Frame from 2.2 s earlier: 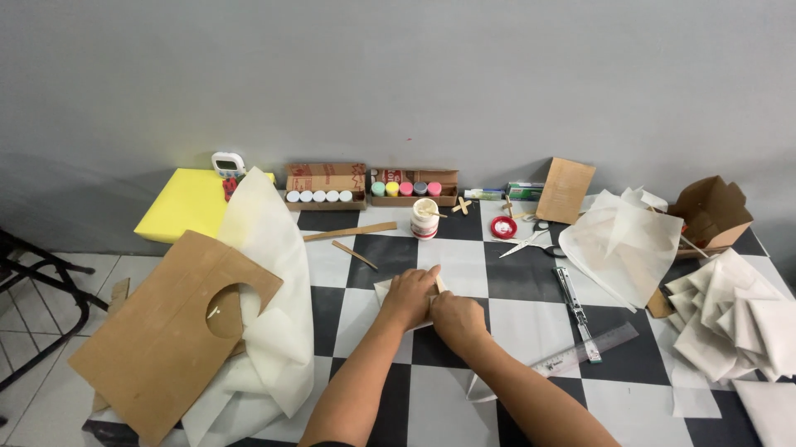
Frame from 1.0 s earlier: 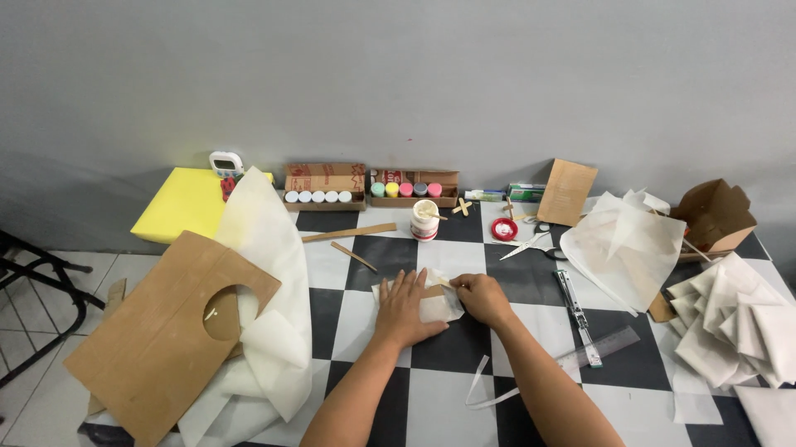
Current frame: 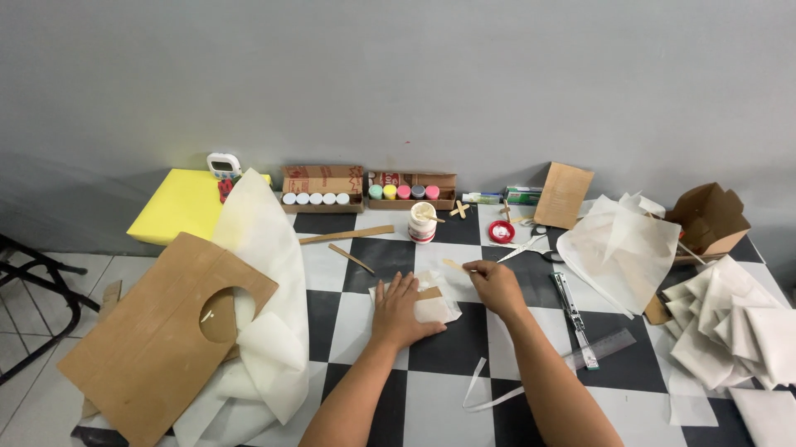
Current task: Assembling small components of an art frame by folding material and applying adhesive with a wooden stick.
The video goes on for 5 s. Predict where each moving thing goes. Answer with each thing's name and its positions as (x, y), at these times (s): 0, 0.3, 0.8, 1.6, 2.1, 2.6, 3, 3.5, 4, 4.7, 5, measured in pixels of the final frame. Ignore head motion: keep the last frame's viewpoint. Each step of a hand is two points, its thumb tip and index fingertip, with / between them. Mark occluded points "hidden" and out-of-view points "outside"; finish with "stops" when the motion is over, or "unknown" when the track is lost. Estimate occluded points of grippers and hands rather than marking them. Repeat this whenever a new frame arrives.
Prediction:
wooden popsicle stick: (458, 267) (449, 280) (447, 280) (493, 301) (492, 302) (476, 303) (474, 306) (486, 313) (496, 312) (528, 308) (528, 308)
thin white fabric strip: (485, 405) (485, 405) (485, 405) (485, 405) (485, 405) (485, 405) (485, 405) (485, 405) (485, 405) (485, 405) (492, 386)
left hand: (446, 327)/(417, 282) (446, 327)/(415, 282) (445, 328)/(417, 283) (442, 329)/(419, 275) (443, 326)/(421, 282) (440, 322)/(424, 285) (434, 315)/(424, 283) (436, 318)/(425, 285) (444, 295)/(418, 269) stops
right hand: (475, 277)/(464, 268) (463, 290)/(451, 281) (460, 290)/(449, 281) (490, 305)/(478, 299) (474, 306)/(464, 304) (462, 313)/(453, 309) (462, 315)/(454, 310) (470, 311)/(462, 306) (486, 322)/(476, 308) (564, 374)/(542, 360) (545, 364)/(548, 360)

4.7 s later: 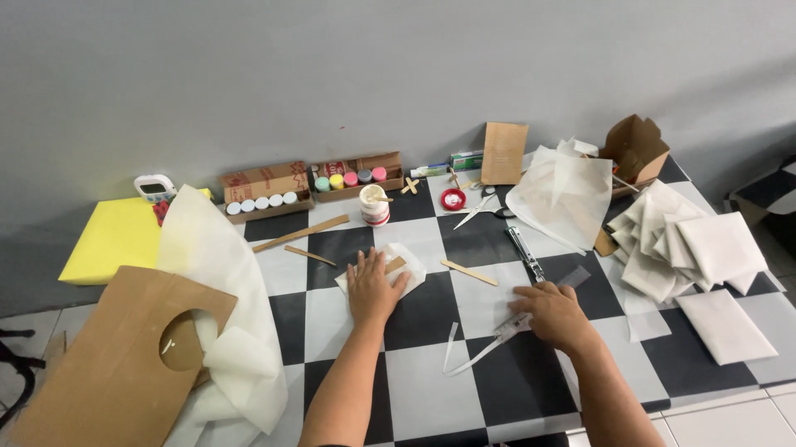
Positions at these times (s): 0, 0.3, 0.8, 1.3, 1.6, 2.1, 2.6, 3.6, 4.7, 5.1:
clear plastic ruler: (545, 302) (548, 316) (485, 305) (485, 292) (481, 302) (489, 314) (460, 305) (425, 288) (434, 296) (437, 293)
small cardboard piece wrapped in white fabric: (381, 273) (384, 275) (384, 275) (384, 274) (384, 275) (384, 274) (384, 276) (378, 277) (381, 289) (383, 289)
thin white fabric strip: (468, 365) (470, 348) (473, 351) (507, 237) (515, 258) stops
left hand: (407, 273)/(382, 254) (411, 277)/(389, 255) (411, 277)/(384, 254) (409, 274)/(382, 250) (409, 275)/(382, 251) (409, 274)/(383, 249) (411, 276)/(381, 251) (395, 278)/(383, 251) (397, 272)/(406, 245) (400, 274)/(410, 250)
right hand: (535, 321)/(513, 313) (516, 316)/(518, 312) (464, 300)/(450, 285) (469, 280)/(466, 271) (484, 317)/(490, 293) (502, 326)/(491, 306) (443, 295)/(435, 276) (424, 290)/(416, 287) (434, 302)/(415, 280) (434, 295)/(420, 283)

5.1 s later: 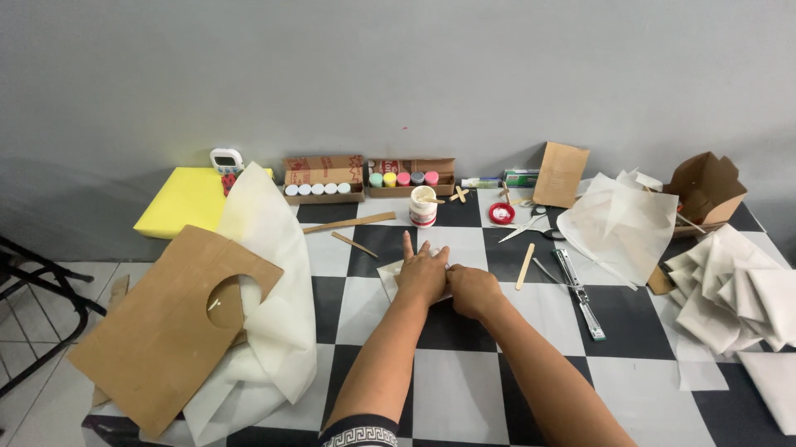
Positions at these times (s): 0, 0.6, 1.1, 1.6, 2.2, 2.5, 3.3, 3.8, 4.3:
left hand: (435, 269)/(447, 248) (440, 266)/(445, 252) (432, 283)/(438, 277) (426, 272)/(427, 283) (428, 275)/(431, 273) (444, 281)/(440, 274) (436, 283)/(437, 275) (439, 284)/(434, 266) (441, 278)/(439, 264)
right hand: (464, 299)/(451, 285) (463, 296)/(452, 288) (454, 299)/(456, 289) (465, 297)/(443, 280) (470, 288)/(460, 263) (471, 286)/(459, 266) (457, 292)/(451, 273) stops

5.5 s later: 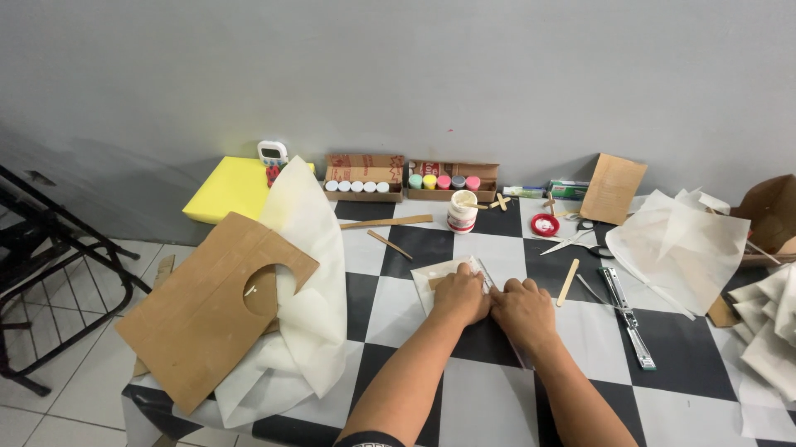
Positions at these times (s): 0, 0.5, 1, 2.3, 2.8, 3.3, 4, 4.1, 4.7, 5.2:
clear plastic ruler: (502, 310) (501, 310) (500, 310) (502, 304) (516, 301) (515, 295) (517, 284) (514, 277) (524, 279) (518, 285)
left hand: (487, 291)/(479, 277) (478, 300)/(483, 280) (477, 302)/(483, 287) (476, 301)/(483, 291) (474, 301)/(481, 290) (475, 303)/(479, 294) (479, 304)/(481, 296) (477, 303)/(481, 297) (475, 299)/(481, 292) (475, 303)/(476, 297)
right hand: (494, 305)/(494, 298) (494, 299)/(497, 299) (491, 306)/(493, 304) (505, 302)/(496, 293) (505, 290)/(499, 282) (494, 284)/(488, 276) (486, 281)/(482, 277) (491, 279)/(486, 279) (491, 266)/(486, 258) (483, 268)/(480, 265)

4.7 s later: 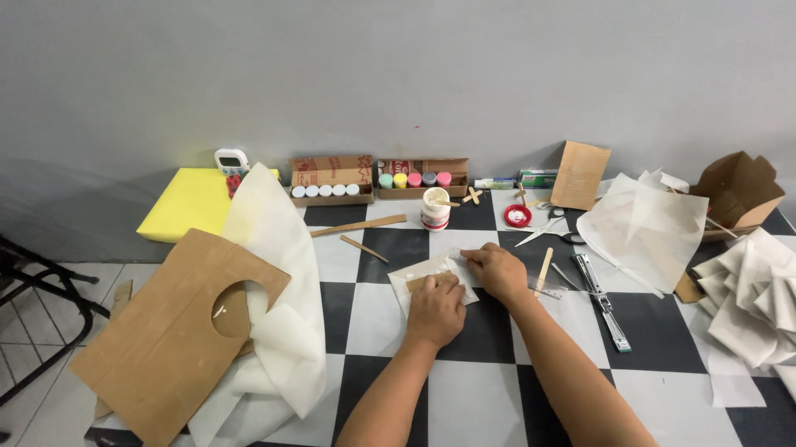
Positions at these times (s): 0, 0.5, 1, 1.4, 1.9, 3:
clear plastic ruler: (504, 274) (499, 281) (499, 287) (498, 292) (495, 285) (533, 324)
right hand: (470, 265)/(464, 256) (463, 267)/(459, 264) (465, 266)/(461, 259) (464, 273)/(461, 270) (457, 261)/(457, 266) (487, 302)/(477, 302)

